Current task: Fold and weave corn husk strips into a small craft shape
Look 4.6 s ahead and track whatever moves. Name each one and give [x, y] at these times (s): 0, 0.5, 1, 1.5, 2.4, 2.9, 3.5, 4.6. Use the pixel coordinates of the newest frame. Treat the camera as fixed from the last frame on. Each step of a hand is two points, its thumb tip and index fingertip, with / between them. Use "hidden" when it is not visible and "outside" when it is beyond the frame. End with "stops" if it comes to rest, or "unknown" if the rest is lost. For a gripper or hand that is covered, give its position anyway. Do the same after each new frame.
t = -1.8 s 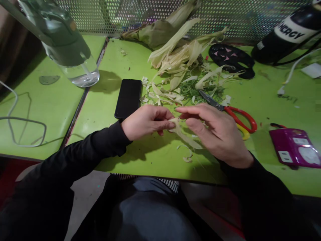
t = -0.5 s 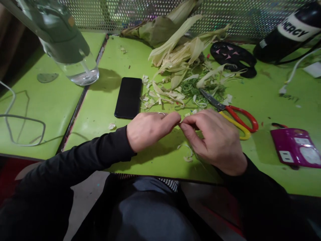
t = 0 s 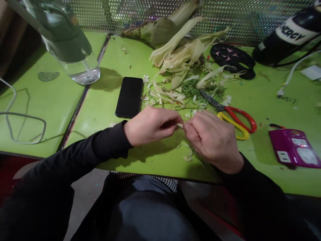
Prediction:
pale corn husk strip: [180, 125] [179, 126] [183, 124] [185, 123] [183, 124] [184, 122] [187, 121] [182, 124]
left hand: [173, 126]/[178, 126] [175, 128]/[178, 130] [179, 127]/[181, 123] [179, 125]/[184, 122] [180, 125]/[178, 123] [176, 123]/[177, 122] [178, 122]/[178, 123] [180, 127]/[184, 124]
right hand: [183, 124]/[188, 135] [179, 129]/[178, 122] [184, 126]/[184, 126] [188, 121]/[188, 130] [183, 126]/[180, 123] [183, 124]/[186, 127] [183, 123]/[187, 134] [182, 121]/[180, 120]

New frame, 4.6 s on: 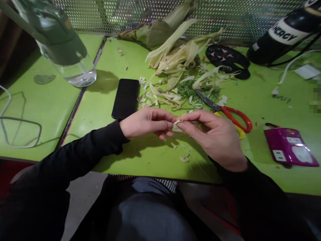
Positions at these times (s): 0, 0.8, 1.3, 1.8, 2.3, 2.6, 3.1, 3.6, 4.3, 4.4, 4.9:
pale corn husk strip: [178, 125] [175, 124] [176, 134] [179, 122] [180, 122] [179, 123] [177, 120] [177, 107] [177, 109] [178, 113] [177, 135]
left hand: [175, 128]/[179, 125] [175, 133]/[173, 128] [177, 146]/[173, 139] [184, 129]/[173, 123] [180, 123]/[176, 120] [184, 134]/[176, 123] [180, 124]/[174, 119] [168, 107]/[166, 106] [171, 107]/[169, 109] [172, 111]/[171, 111] [175, 131]/[174, 113]
right hand: [177, 122]/[176, 121] [174, 123]/[176, 123] [174, 135]/[167, 129] [179, 123]/[178, 121] [176, 125]/[178, 125] [177, 124]/[179, 123] [177, 122]/[180, 122] [193, 103]/[194, 105] [179, 114]/[177, 105] [182, 115]/[189, 92] [179, 130]/[169, 127]

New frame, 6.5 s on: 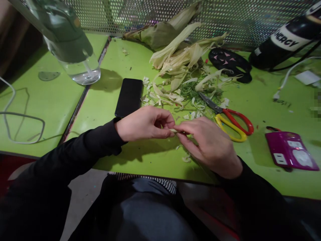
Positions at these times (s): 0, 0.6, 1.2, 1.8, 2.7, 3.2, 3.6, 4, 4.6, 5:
pale corn husk strip: [174, 131] [177, 130] [175, 129] [173, 129] [166, 98] [164, 113] [166, 116] [166, 116] [165, 117] [172, 119]
scissors with red and yellow handles: [225, 113] [225, 113] [225, 113] [225, 113] [244, 108] [232, 126] [225, 125] [218, 125] [215, 130] [187, 137]
left hand: [174, 134]/[171, 132] [170, 129]/[168, 127] [169, 129]/[169, 130] [175, 133]/[167, 136] [164, 98]/[162, 99] [163, 110]/[162, 110] [166, 116]/[164, 117] [166, 117]/[162, 118] [165, 117]/[162, 119] [172, 120]/[168, 122]
right hand: [177, 133]/[171, 128] [178, 132]/[174, 131] [178, 128]/[177, 129] [177, 132]/[174, 130] [241, 121]/[245, 113] [226, 134]/[228, 122] unknown

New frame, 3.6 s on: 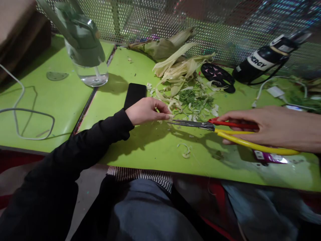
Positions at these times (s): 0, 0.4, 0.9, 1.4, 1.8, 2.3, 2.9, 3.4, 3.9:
pale corn husk strip: [170, 117] [170, 117] [170, 118] [176, 119] [172, 117] [177, 117] [174, 119] [172, 98] [167, 84]
scissors with red and yellow handles: [218, 126] [212, 126] [210, 130] [188, 136] [188, 136] [188, 136] [188, 136] [207, 133] [191, 127]
left hand: [171, 117]/[168, 118] [170, 118]/[167, 119] [170, 118]/[166, 119] [176, 120]/[173, 122] [174, 120]/[174, 122] [175, 118]/[174, 119] [174, 118]/[172, 122] [169, 97]/[168, 98] [164, 85]/[163, 83]

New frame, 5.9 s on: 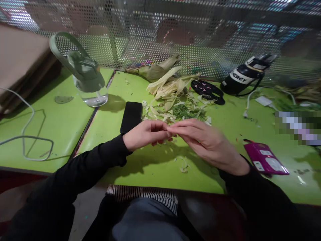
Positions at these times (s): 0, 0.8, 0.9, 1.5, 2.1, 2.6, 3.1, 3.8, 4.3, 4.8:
pale corn husk strip: [169, 132] [171, 140] [170, 138] [168, 139] [164, 140] [166, 134] [168, 144] [190, 160] [190, 149] [188, 148]
scissors with red and yellow handles: [204, 130] [214, 136] stops
left hand: [172, 134]/[172, 137] [172, 141]/[168, 145] [169, 140]/[166, 142] [162, 138]/[160, 141] [164, 140]/[159, 147] [164, 135]/[163, 136] [166, 146]/[166, 145] [195, 156]/[189, 164] [195, 148]/[187, 156] [164, 120]/[166, 121]
right hand: [182, 135]/[167, 131] [173, 136]/[169, 137] [171, 135]/[170, 136] [171, 138]/[169, 140] [168, 143]/[164, 143] [169, 136]/[168, 138] [172, 145]/[168, 145] [187, 160]/[183, 157] [188, 149]/[183, 146] [187, 145]/[182, 145]

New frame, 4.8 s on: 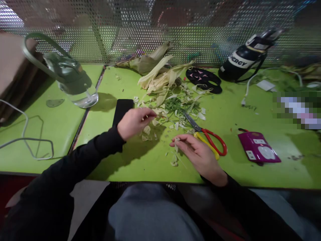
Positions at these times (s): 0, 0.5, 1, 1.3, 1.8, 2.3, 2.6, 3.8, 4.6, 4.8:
pale corn husk strip: [177, 143] [185, 135] [188, 132] [188, 133] [171, 113] [163, 114] [160, 118] [162, 121] stops
thin narrow corn husk strip: hidden hidden [146, 110] [148, 114] [155, 117] [157, 120] [158, 125] [159, 121] [156, 118] [157, 119]
left hand: [153, 117]/[156, 117] [148, 108]/[152, 107] [142, 105]/[145, 103] [148, 124]/[151, 111] [154, 118]/[157, 114] [159, 118]/[148, 106] [160, 123]/[157, 115] [164, 123]/[158, 118] [163, 120]/[155, 118] [161, 118]/[153, 120]
right hand: [175, 140]/[172, 140] [185, 131]/[181, 131] [188, 128]/[185, 127] [188, 130]/[185, 128] [171, 115]/[167, 115] [166, 115]/[166, 114] [162, 119]/[162, 118] [163, 120]/[163, 121] [160, 122]/[164, 121] [161, 124]/[164, 123]

